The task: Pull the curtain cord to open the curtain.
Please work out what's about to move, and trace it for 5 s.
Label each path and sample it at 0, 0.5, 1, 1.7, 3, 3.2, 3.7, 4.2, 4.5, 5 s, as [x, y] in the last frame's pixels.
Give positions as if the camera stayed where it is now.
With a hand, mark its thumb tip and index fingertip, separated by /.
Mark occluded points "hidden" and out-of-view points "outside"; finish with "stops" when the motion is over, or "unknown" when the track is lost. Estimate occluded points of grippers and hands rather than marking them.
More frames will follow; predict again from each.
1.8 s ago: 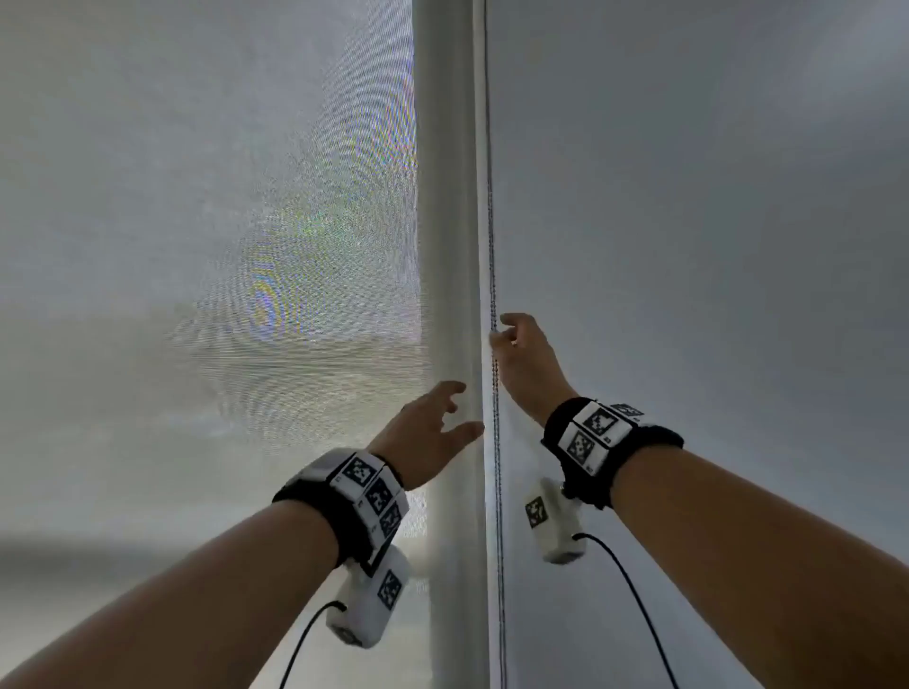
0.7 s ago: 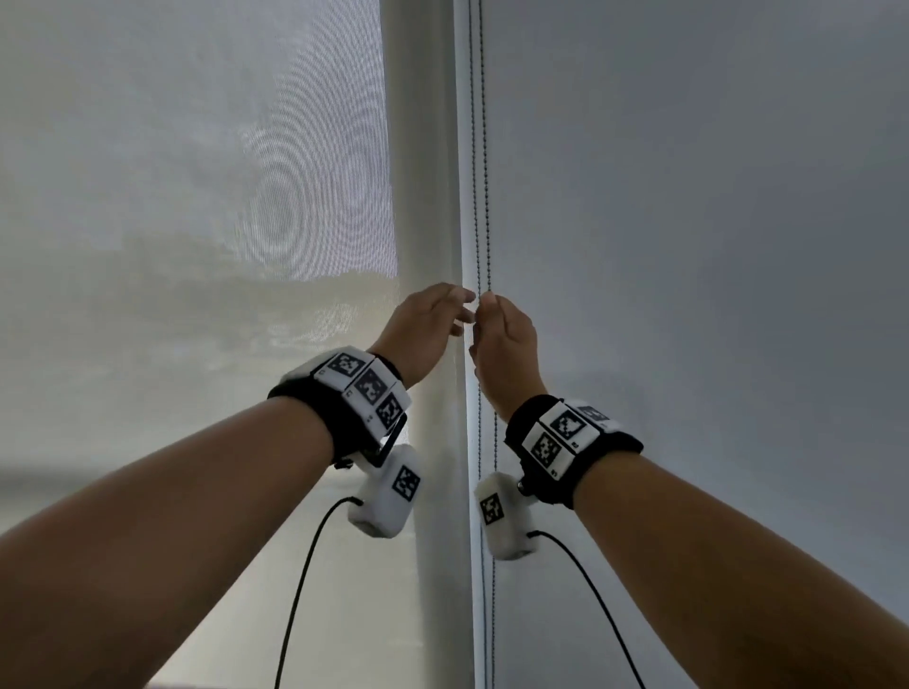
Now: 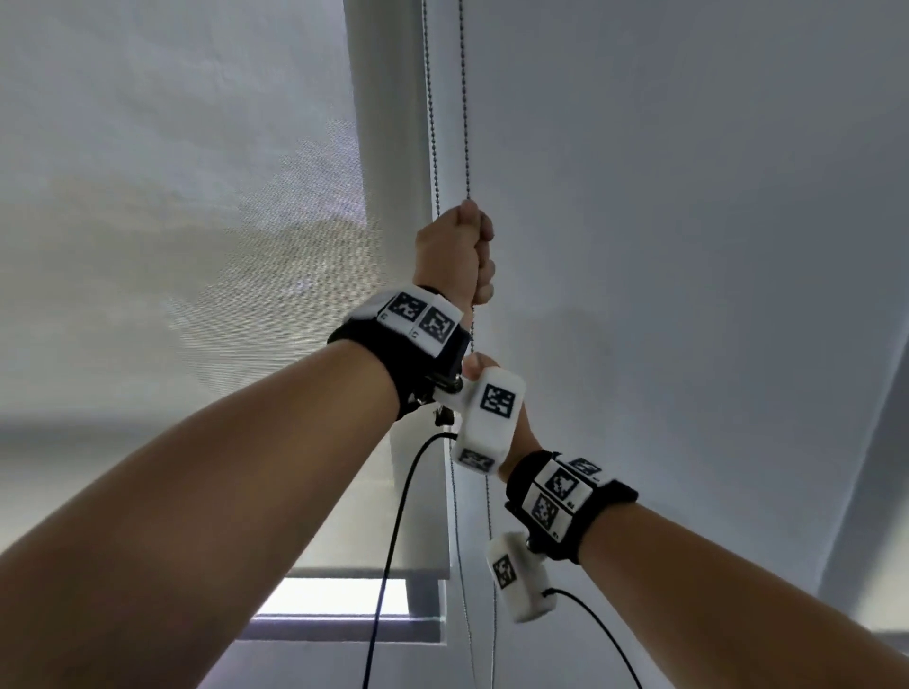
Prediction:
metal bead chain cord: [473, 334] [464, 290] [460, 351] [478, 367] [472, 381] [469, 323] [478, 381] [466, 345] [467, 367] [470, 346]
gray roller blind: [220, 277] [203, 241] [183, 221] [206, 208] [183, 118] [192, 108] [205, 101] [196, 26] [169, 13] hidden
left hand: [470, 207]/[486, 238] [474, 312]/[486, 328] [467, 371]/[493, 388] [475, 275]/[498, 291] [445, 324]/[468, 337] [448, 266]/[493, 283] [475, 292]/[485, 306] [476, 400]/[492, 415] [478, 424]/[501, 441] [456, 266]/[504, 288]
right hand: [449, 394]/[461, 386] [489, 218]/[459, 226] [458, 235]/[465, 276] [474, 378]/[488, 423] [467, 257]/[464, 304] [470, 327]/[465, 369] [482, 385]/[472, 422] [474, 189]/[440, 221] [464, 215]/[469, 246] [466, 359]/[467, 404]

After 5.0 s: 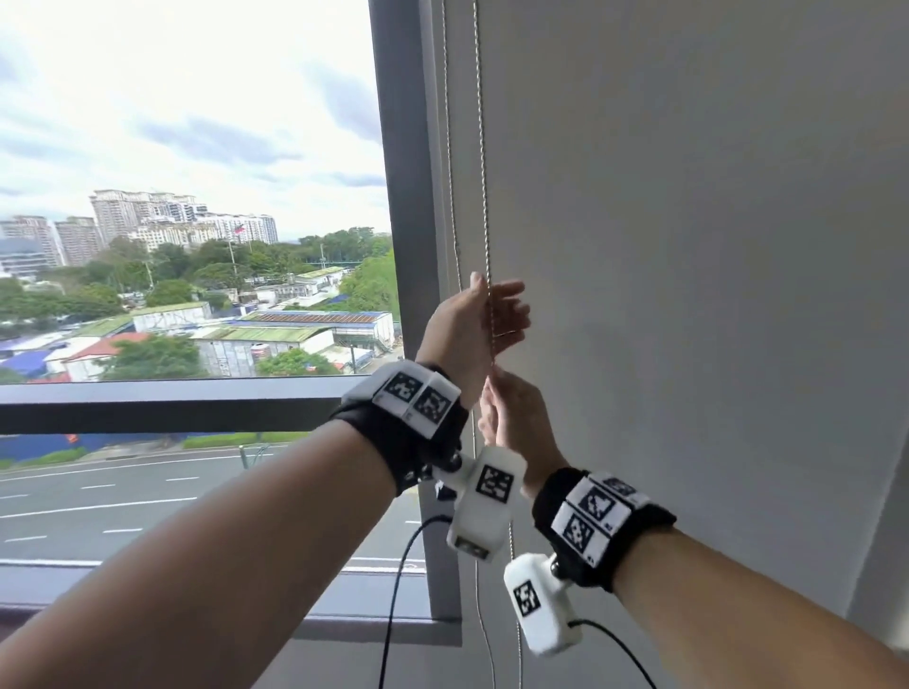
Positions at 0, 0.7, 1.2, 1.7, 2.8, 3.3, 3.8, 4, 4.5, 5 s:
metal bead chain cord: [491, 352] [477, 342] [477, 375] [489, 342] [469, 323] [470, 343] [481, 331] [480, 377] [476, 327] [474, 342]
left hand: [479, 277]/[524, 298] [481, 354]/[489, 392] [482, 419]/[510, 445] [457, 282]/[506, 302] [472, 330]/[482, 367] [451, 362]/[492, 383] [455, 250]/[500, 275] [475, 284]/[490, 307] [477, 323]/[484, 332] [480, 382]/[490, 407]
right hand: [488, 366]/[490, 408] [507, 308]/[480, 301] [471, 236]/[481, 265] [484, 354]/[481, 394] [480, 191]/[446, 208] [469, 210]/[471, 241] [479, 343]/[482, 380] [476, 385]/[485, 419] [507, 320]/[480, 320] [466, 219]/[458, 253]

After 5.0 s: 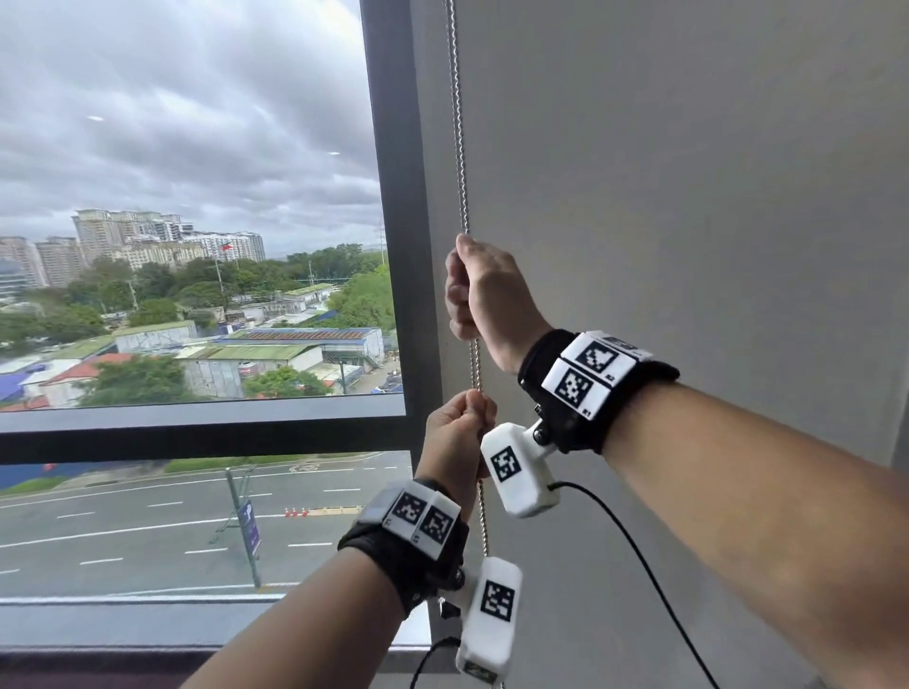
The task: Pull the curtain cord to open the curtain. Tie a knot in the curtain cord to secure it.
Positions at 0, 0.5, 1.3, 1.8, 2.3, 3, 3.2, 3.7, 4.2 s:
metal bead chain cord: [474, 362] [484, 401] [494, 399] [476, 337] [475, 358] [488, 350] [491, 333] [497, 246] [487, 297]
left hand: [480, 402]/[492, 427] [448, 367]/[485, 384] [488, 293]/[504, 322] [479, 355]/[490, 376] [482, 389]/[482, 410] [459, 373]/[487, 377] [451, 364]/[470, 359] [473, 327]/[467, 316] [502, 341]/[512, 332]
right hand: [465, 241]/[458, 274] [475, 292]/[481, 321] [488, 420]/[499, 456] [502, 303]/[473, 312] [461, 227]/[470, 255] [478, 224]/[485, 258] [480, 229]/[474, 265] [491, 253]/[481, 241] [483, 271]/[468, 294]

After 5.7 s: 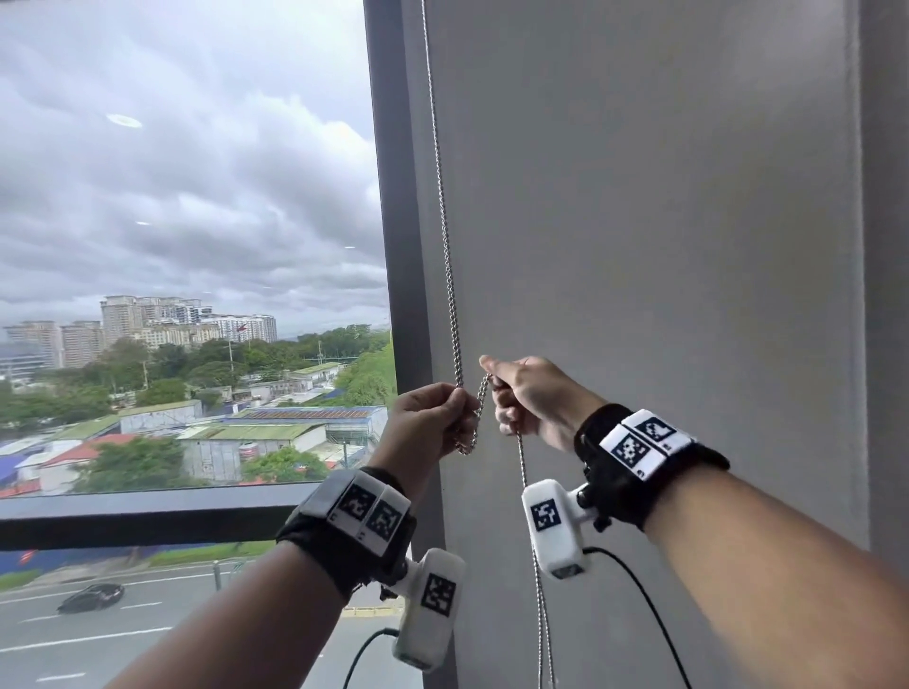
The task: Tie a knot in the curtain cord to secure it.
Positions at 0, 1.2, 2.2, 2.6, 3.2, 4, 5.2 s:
metal bead chain cord: [473, 405] [472, 370] [474, 376] [478, 370] [495, 393] [526, 386] [474, 415]
left hand: [463, 393]/[476, 409] [456, 368]/[461, 382] [459, 365]/[469, 370] [433, 374]/[432, 354] [455, 472]/[435, 501] [410, 449]/[385, 463] [469, 444]/[481, 460]
right hand: [481, 358]/[502, 381] [478, 367]/[456, 365] [478, 373]/[468, 367] [471, 381]/[474, 374] [488, 383]/[490, 383] [524, 375]/[523, 374] [473, 395]/[468, 391]

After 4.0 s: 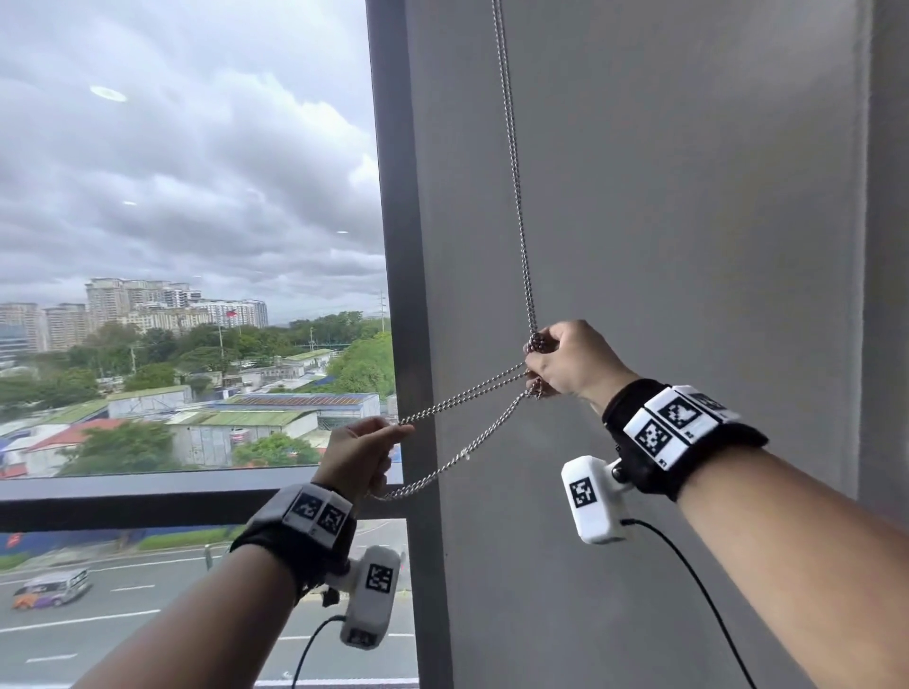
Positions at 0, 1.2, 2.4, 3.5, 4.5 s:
metal bead chain cord: [528, 369] [475, 397] [477, 416] [422, 418] [471, 378]
left hand: [410, 432]/[385, 445] [469, 427]/[482, 443] [481, 453]/[495, 463] [425, 453]/[432, 464] [476, 381]/[471, 377]
right hand: [526, 358]/[525, 358] [475, 378]/[470, 374] [480, 388]/[481, 405] [504, 365]/[482, 368] [476, 336]/[468, 345]

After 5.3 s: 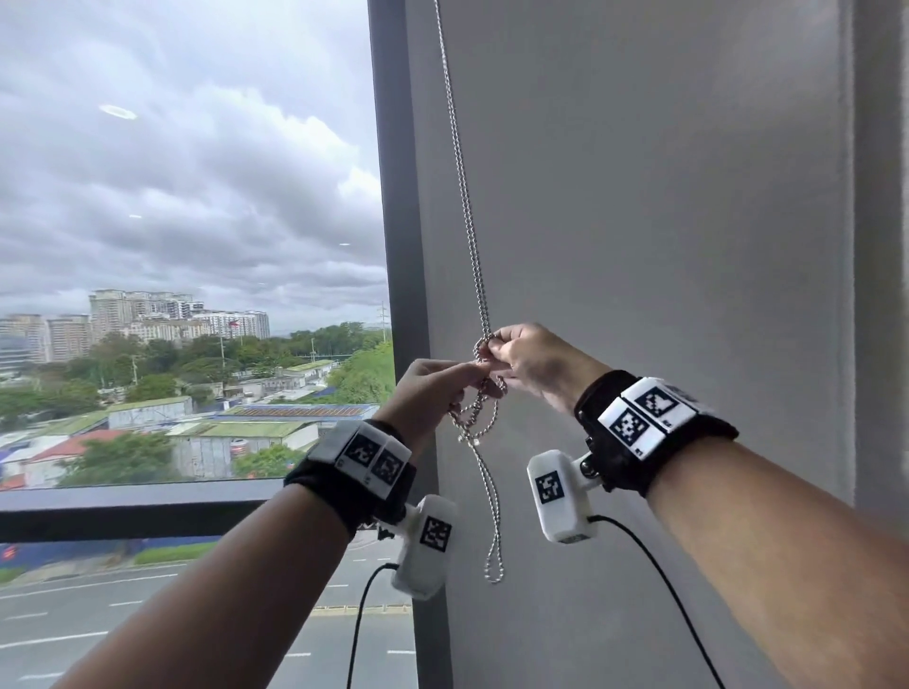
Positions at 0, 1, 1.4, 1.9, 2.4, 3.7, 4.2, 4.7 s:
metal bead chain cord: [481, 384] [478, 351] [475, 385] [471, 410] [460, 416] [469, 401] [466, 401] [489, 391]
left hand: [491, 368]/[501, 387] [392, 396]/[370, 437] [441, 415]/[447, 417] [459, 407]/[466, 424] [445, 425]/[454, 441] [466, 427]/[482, 435] [468, 443]/[482, 455] [456, 575]/[458, 589]
right hand: [490, 345]/[475, 355] [488, 389]/[496, 386] [476, 392]/[467, 415] [483, 421]/[476, 425] [482, 385]/[471, 382] [470, 378]/[470, 370] [466, 376]/[468, 395] [479, 354]/[475, 365]

